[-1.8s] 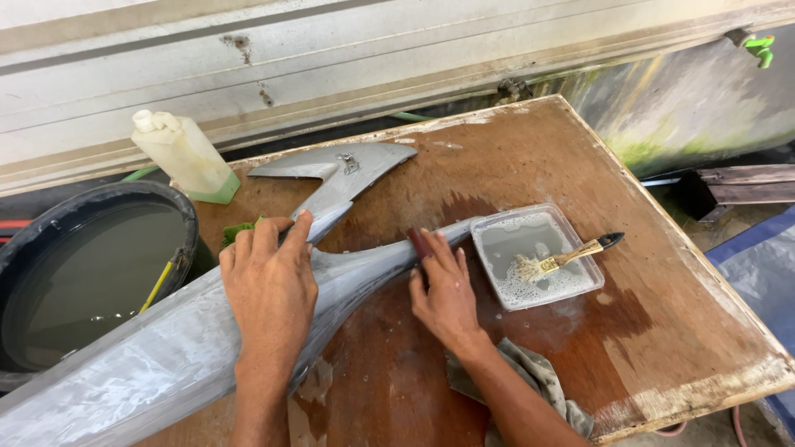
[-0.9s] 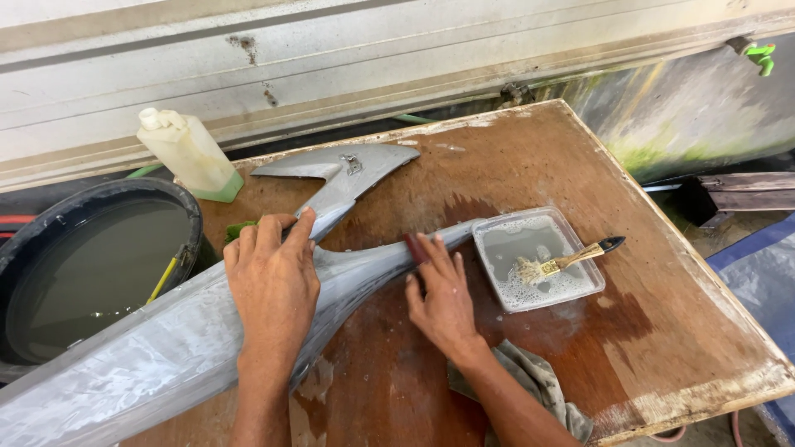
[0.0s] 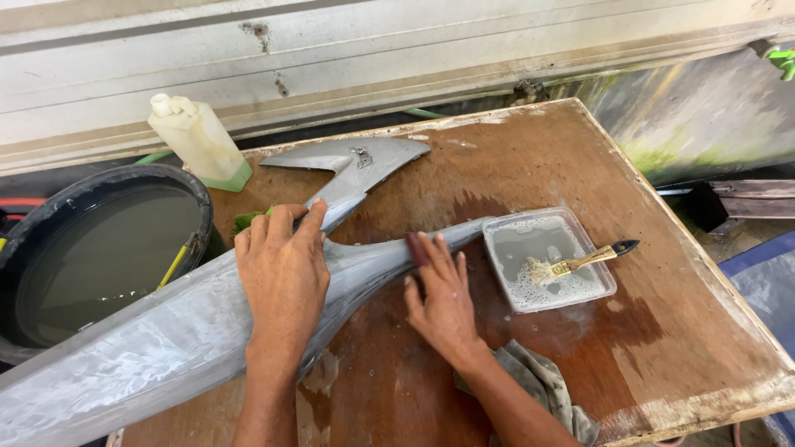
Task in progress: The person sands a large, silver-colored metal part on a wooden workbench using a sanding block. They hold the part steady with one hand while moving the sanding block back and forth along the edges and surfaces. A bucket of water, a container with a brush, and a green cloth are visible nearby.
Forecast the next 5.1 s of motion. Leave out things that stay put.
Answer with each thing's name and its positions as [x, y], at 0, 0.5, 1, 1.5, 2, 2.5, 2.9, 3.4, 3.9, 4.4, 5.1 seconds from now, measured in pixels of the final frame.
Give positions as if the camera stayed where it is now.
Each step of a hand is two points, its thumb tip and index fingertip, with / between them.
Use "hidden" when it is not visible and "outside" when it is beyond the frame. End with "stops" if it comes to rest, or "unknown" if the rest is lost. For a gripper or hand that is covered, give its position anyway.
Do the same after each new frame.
large silver forked fairing panel: [215, 320] [213, 320] [214, 321] [209, 324] [208, 325] [165, 353] [170, 352] [179, 335] [175, 343] [193, 339] [203, 330]
dark red sanding block: [419, 250] [394, 258] [403, 254] [422, 243] [434, 239] [401, 256] [395, 258] [388, 260] [406, 254] [415, 249] [431, 239]
left hand: [319, 236]/[322, 207] [316, 235]/[319, 207] [316, 234]/[320, 206] [316, 238]/[321, 211] [320, 248]/[322, 213] [279, 260]/[277, 232] [314, 258]/[309, 215] [338, 290]/[329, 253] [347, 295]/[337, 258] [354, 294]/[353, 252] [351, 295]/[350, 252]
right hand: [411, 281]/[410, 254] [389, 291]/[389, 252] [392, 289]/[399, 247] [415, 274]/[417, 248] [423, 271]/[428, 249] [402, 292]/[398, 252] [393, 293]/[390, 259] [390, 294]/[382, 255] [405, 288]/[405, 249] [416, 279]/[413, 237] [425, 271]/[428, 240]

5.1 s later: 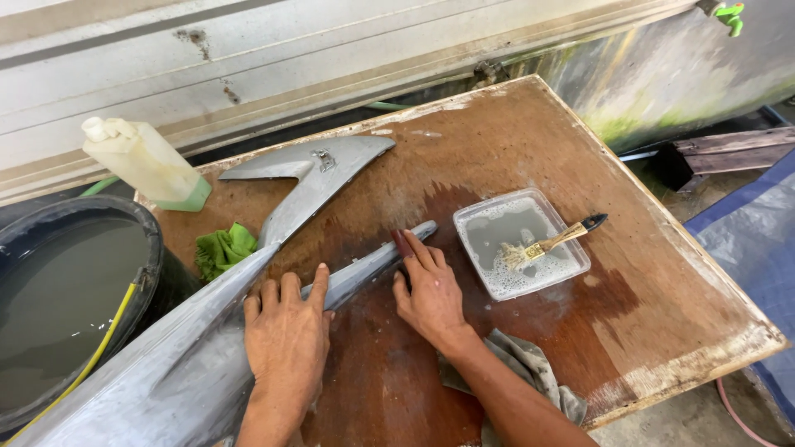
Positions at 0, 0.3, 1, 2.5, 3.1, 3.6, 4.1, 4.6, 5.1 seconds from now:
large silver forked fairing panel: [161, 375] [163, 373] [159, 374] [156, 374] [153, 402] [157, 398] [156, 393] [165, 389] [162, 388]
dark red sanding block: [404, 243] [427, 225] [439, 223] [398, 248] [398, 252] [394, 256] [372, 271] [426, 228] [442, 224]
right hand: [400, 278]/[400, 244] [422, 257]/[430, 233] [428, 251]/[442, 214] [406, 274]/[403, 258] [400, 277]/[400, 269] [392, 281]/[390, 269] [377, 292]/[369, 282] [420, 255]/[428, 244] [428, 254]/[442, 238]

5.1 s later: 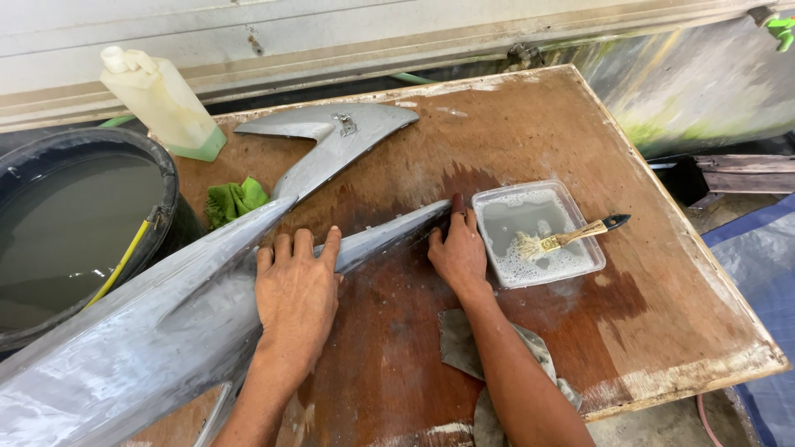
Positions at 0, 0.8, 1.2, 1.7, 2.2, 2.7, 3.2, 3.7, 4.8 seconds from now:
dark red sanding block: [456, 205] [449, 198] [445, 199] [442, 199] [437, 201] [417, 213] [403, 222] [387, 231] [452, 200]
right hand: [438, 234]/[454, 219] [434, 229]/[448, 207] [435, 231]/[440, 201] [432, 230]/[438, 210] [430, 229]/[433, 210] [413, 241]/[409, 221] [404, 250]/[397, 233] [389, 260]/[386, 250] [438, 227]/[449, 220]

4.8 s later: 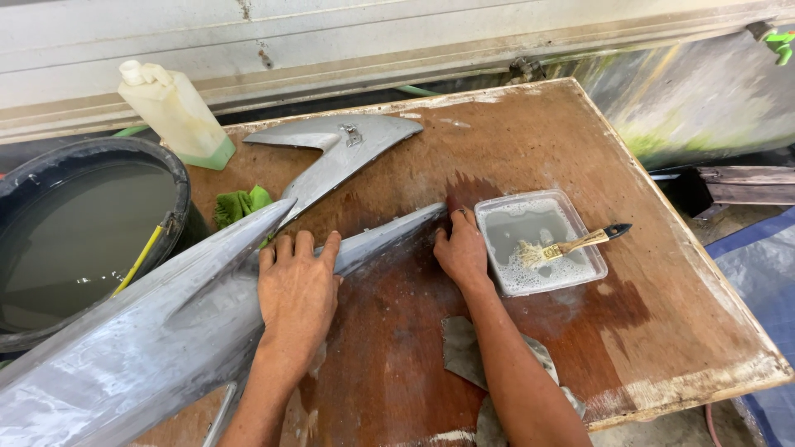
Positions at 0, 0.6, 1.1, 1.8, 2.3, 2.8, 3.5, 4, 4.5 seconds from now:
large silver forked fairing panel: [164, 332] [159, 334] [156, 337] [157, 335] [161, 340] [162, 351] [150, 352] [129, 380] [107, 405]
dark red sanding block: [453, 206] [413, 223] [378, 240] [430, 218] [386, 237] [386, 236] [389, 236] [392, 235] [355, 254]
left hand: [334, 279]/[333, 236] [333, 279]/[329, 235] [331, 278]/[329, 235] [332, 280]/[329, 236] [334, 282]/[330, 238] [335, 285]/[328, 239] [338, 301]/[321, 255] [279, 284]/[272, 255] [251, 264]/[254, 234]
right hand: [439, 232]/[450, 226] [410, 254]/[410, 233] [378, 271]/[372, 250] [416, 247]/[420, 228] [385, 266]/[381, 248] [382, 268]/[379, 233] [387, 267]/[384, 231] [394, 267]/[388, 227] [358, 286]/[353, 270]

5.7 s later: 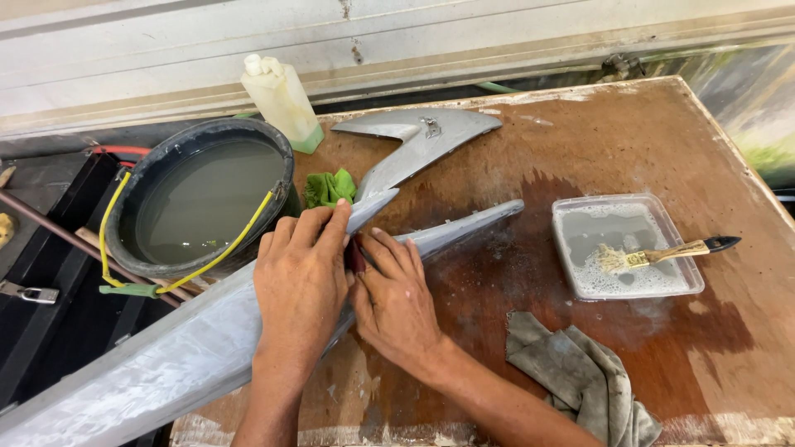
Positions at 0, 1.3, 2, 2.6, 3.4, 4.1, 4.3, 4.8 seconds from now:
right hand: [354, 278]/[348, 264] [352, 271]/[352, 241] [359, 278]/[351, 244] [351, 277]/[351, 240] [359, 260]/[354, 242] [348, 279]/[345, 246] [343, 284]/[344, 242] [349, 267]/[351, 239]

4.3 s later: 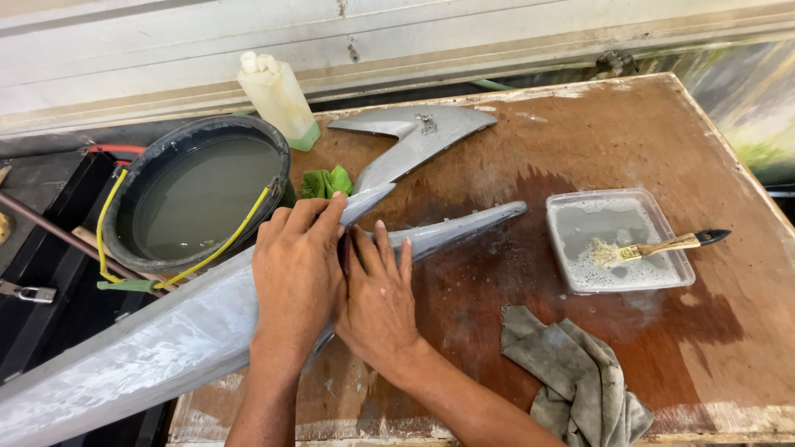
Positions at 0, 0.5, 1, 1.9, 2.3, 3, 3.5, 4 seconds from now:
large silver forked fairing panel: [232, 317] [231, 317] [231, 319] [224, 322] [224, 320] [219, 321] stops
dark red sanding block: [345, 248] [351, 242] [346, 268] [361, 268] [356, 275] [346, 282] [348, 283] [383, 265]
right hand: [340, 279]/[340, 237] [346, 261]/[347, 234] [345, 287]/[347, 252] [353, 289]/[351, 266] [351, 292]/[350, 260] [341, 297]/[337, 268] [341, 299]/[339, 274] [379, 284]/[375, 288]

